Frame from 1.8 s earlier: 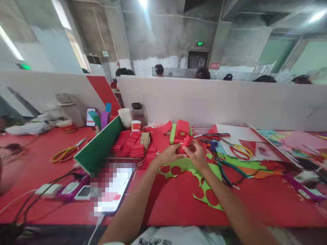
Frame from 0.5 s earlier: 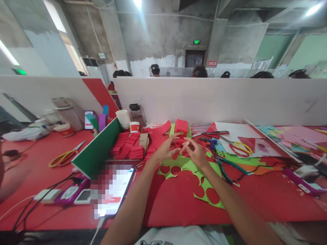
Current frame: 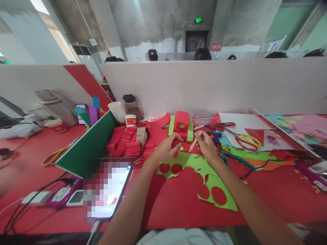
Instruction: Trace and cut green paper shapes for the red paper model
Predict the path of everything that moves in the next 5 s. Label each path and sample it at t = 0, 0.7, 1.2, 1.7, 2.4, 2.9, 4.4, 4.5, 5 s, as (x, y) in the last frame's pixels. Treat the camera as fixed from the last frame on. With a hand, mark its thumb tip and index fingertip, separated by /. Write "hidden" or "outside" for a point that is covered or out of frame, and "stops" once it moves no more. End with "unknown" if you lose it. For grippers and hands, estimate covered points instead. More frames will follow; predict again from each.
pink pen: (194, 144) (193, 146) (187, 141) (190, 148) (188, 152) (188, 150) stops
left hand: (181, 144)/(181, 142) (181, 142)/(181, 142) (179, 144)/(180, 145) (179, 143)/(182, 134) (179, 137)/(183, 134) (180, 139)/(183, 135) (179, 142)/(183, 137) stops
right hand: (195, 133)/(197, 139) (193, 141)/(193, 145) (184, 140)/(183, 141) (183, 149)/(184, 151) (183, 152)/(182, 153) (182, 151)/(181, 152) (185, 153)/(184, 152) stops

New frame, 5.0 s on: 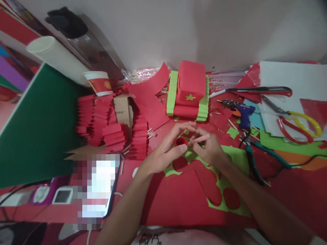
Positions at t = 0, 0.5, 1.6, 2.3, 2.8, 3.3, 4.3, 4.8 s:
red paper tube: (181, 143) (181, 144) (181, 144) (147, 120) (150, 121) (150, 121) (150, 121) hidden
pink pen: (200, 140) (199, 140) (196, 154) (199, 145) (196, 142) (195, 141) (191, 142) (196, 138)
left hand: (191, 146)/(196, 134) (190, 148)/(197, 137) (188, 148)/(197, 140) (155, 118)/(156, 117) (163, 135)/(162, 117) (166, 141)/(163, 118) stops
right hand: (192, 144)/(191, 143) (190, 145)/(188, 141) (189, 155)/(186, 155) (192, 144)/(191, 146) (188, 142)/(189, 144) (188, 142)/(188, 143) (184, 144)/(183, 144) (189, 138)/(190, 139)

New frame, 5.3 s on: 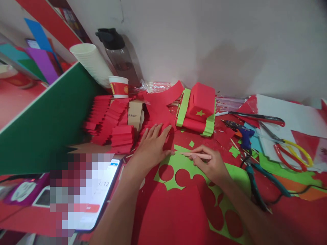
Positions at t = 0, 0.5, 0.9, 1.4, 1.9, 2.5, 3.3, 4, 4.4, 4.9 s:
pink pen: (197, 155) (197, 157) (198, 155) (197, 155) (197, 158) (198, 158) (200, 157) (196, 155) (203, 151) (206, 149)
right hand: (192, 156)/(191, 156) (193, 157)/(192, 158) (193, 156)/(192, 158) (193, 156)/(191, 158) (193, 158)/(192, 161) (195, 158)/(194, 161) (196, 155)/(198, 159) (192, 155)/(191, 157) (199, 149)/(198, 151) (216, 155)/(203, 154)

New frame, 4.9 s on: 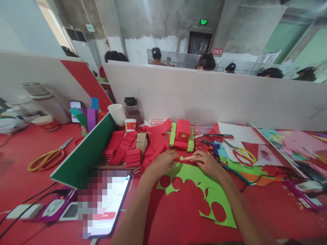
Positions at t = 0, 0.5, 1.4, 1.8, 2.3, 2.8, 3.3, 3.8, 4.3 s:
pink pen: (190, 158) (193, 156) (226, 140) (197, 158) (193, 160) (191, 161) (189, 161) hidden hidden
right hand: (197, 161)/(189, 162) (204, 156)/(199, 156) (225, 143)/(220, 143) (197, 160)/(196, 162) (195, 162)/(190, 159) (194, 163)/(188, 161) (188, 163)/(185, 161) (188, 162)/(183, 158) (188, 160)/(186, 161)

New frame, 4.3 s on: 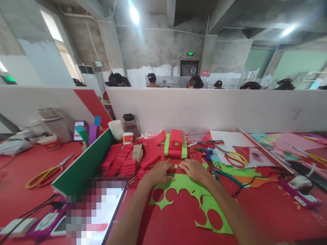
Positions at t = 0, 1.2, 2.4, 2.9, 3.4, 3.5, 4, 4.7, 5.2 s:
green paper sheet with circular holes: (191, 185) (188, 177) (169, 146) (168, 150) (165, 147) stops
scissors with red and yellow handles: (231, 157) (231, 157) (231, 157) (231, 157) (233, 153) (234, 149) (220, 143) (187, 172) (183, 172)
left hand: (174, 180)/(173, 173) (172, 168)/(170, 172) (163, 152)/(159, 147) (160, 150)/(158, 146) (155, 147)/(153, 143) (157, 147)/(155, 144) (163, 150)/(158, 144) (163, 150)/(160, 145) (167, 151)/(165, 148)
right hand: (181, 166)/(180, 168) (188, 165)/(185, 165) (216, 163)/(217, 163) (233, 159)/(230, 151) (236, 156)/(235, 152) (237, 155)/(237, 150) (213, 149)/(217, 139) (183, 168)/(177, 174) (179, 166)/(174, 170)

